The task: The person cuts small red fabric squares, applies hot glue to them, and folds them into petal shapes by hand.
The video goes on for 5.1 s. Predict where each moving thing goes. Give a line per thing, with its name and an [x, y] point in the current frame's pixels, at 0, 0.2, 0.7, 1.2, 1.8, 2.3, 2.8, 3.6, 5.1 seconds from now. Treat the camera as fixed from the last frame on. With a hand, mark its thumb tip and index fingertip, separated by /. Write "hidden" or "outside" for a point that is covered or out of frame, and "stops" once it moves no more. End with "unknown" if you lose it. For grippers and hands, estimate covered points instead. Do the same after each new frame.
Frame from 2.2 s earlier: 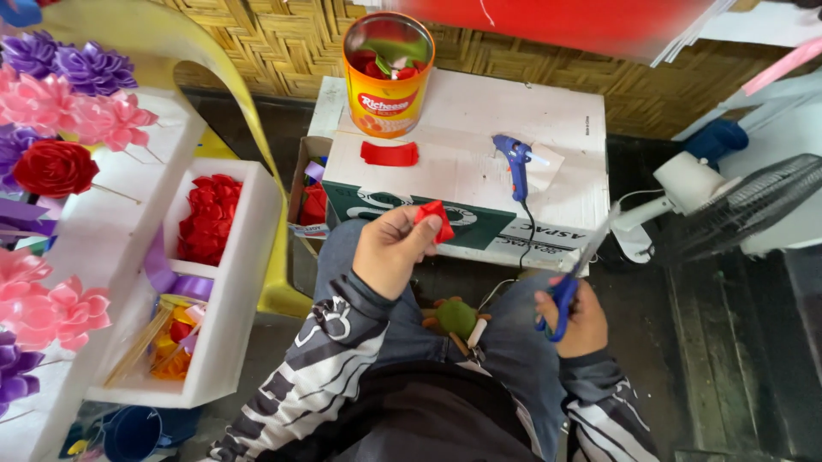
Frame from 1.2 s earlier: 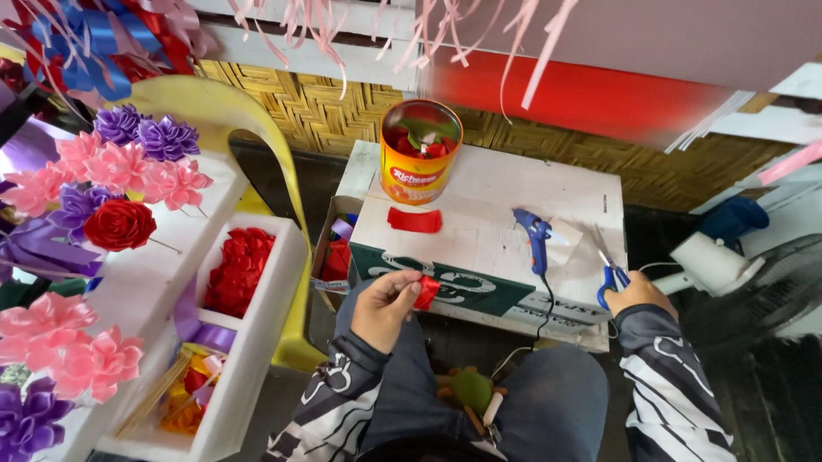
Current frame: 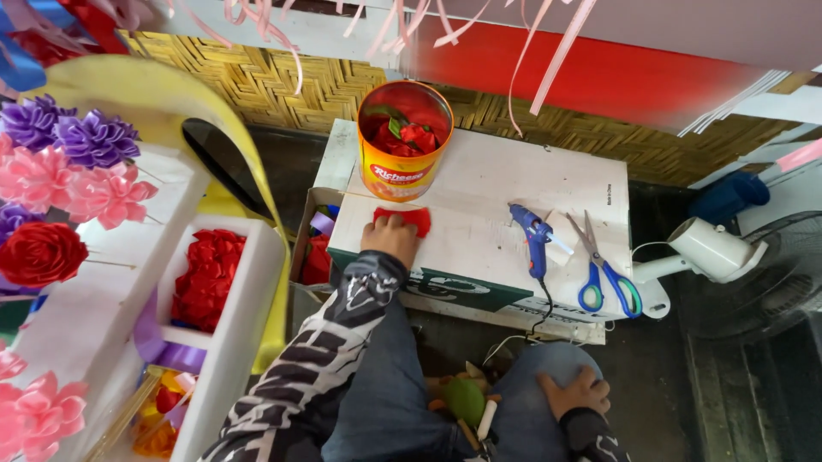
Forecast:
blue hot glue gun: [533, 234] [533, 234] [533, 234] [533, 234] [533, 234] [533, 234] [533, 234] [523, 239] [503, 244]
red fabric strip: hidden hidden hidden [483, 263] [433, 242] [473, 238] [470, 252] [479, 258] [479, 258]
red fabric strip: hidden hidden hidden [475, 228] [451, 234] stops
stack of red fabric strips: [403, 219] [403, 219] [413, 219] [408, 223] [395, 224] [385, 229] stops
left hand: [418, 237]/[410, 237] [424, 233]/[408, 223] [400, 216]/[396, 217] [481, 274]/[481, 270] [422, 242]/[436, 240] [479, 262]/[469, 254] [471, 262]/[467, 248] [476, 274]/[473, 254] [477, 274]/[473, 254]
right hand: [538, 371]/[588, 369] [541, 369]/[590, 368] [540, 371]/[590, 370] [542, 377]/[589, 375] [539, 381]/[586, 378] [541, 382]/[585, 378] [548, 384]/[588, 377] [530, 260]/[532, 265] [507, 262]/[522, 270]

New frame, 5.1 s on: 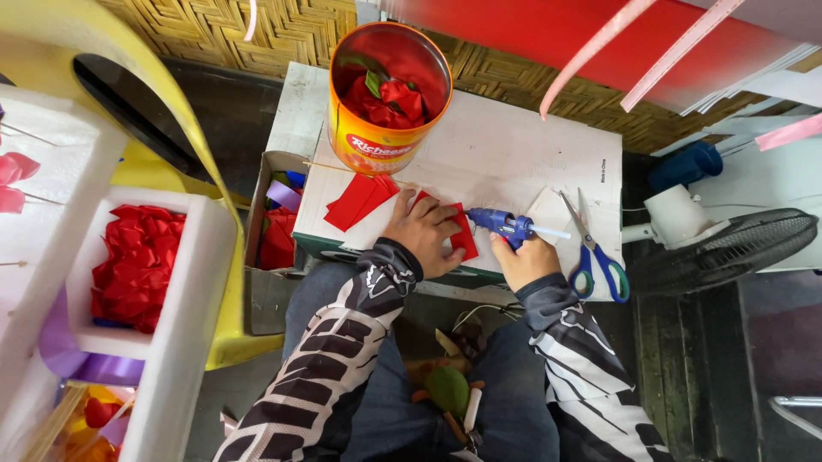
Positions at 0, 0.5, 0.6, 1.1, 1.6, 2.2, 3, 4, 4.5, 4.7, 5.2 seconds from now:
blue hot glue gun: [505, 225] [508, 232] [509, 234] [517, 247] [519, 256] [550, 260] [536, 223] [533, 235] stops
red fabric strip: [462, 231] [462, 231] [462, 231] [462, 231] [462, 231] [462, 231] [462, 231] [458, 243] [474, 283] [463, 279] [454, 258]
red fabric strip: [421, 201] [421, 201] [421, 201] [421, 201] [421, 201] [421, 201] [427, 204] [428, 211] [428, 217] [428, 217] [409, 203]
left hand: [462, 249]/[458, 227] [463, 248]/[459, 226] [463, 248]/[460, 225] [464, 247]/[459, 225] [461, 247]/[461, 224] [462, 247]/[461, 225] [447, 226]/[442, 210] [467, 200]/[470, 198] [493, 269]/[499, 250] [489, 262]/[491, 245] [414, 226]/[422, 230]
right hand: [494, 235]/[507, 243] [499, 245]/[513, 253] [500, 248]/[515, 254] [505, 262]/[521, 267] [509, 275]/[524, 276] [531, 277]/[541, 285] [523, 251]/[561, 231] [448, 419]/[437, 423] [496, 276]/[493, 261] [490, 270]/[486, 259] [481, 254]/[480, 245]

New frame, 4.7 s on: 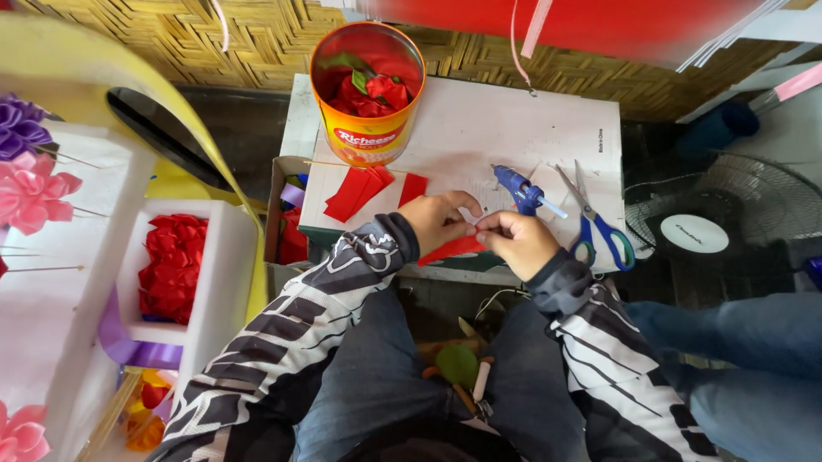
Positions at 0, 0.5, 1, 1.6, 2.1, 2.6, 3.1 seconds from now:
red fabric strip: [452, 248] [450, 233] [440, 236] [438, 240] stops
red fabric strip: [412, 190] [395, 181] stops
left hand: [474, 228]/[476, 213] [405, 203]/[414, 206] [431, 227]/[443, 225] [428, 230]/[446, 228] [429, 230]/[450, 230] stops
right hand: [478, 237]/[475, 228] [475, 226]/[474, 218] [466, 234]/[456, 228] [466, 244]/[456, 239] [472, 249]/[454, 242] [479, 251]/[463, 247] [474, 253]/[459, 248]

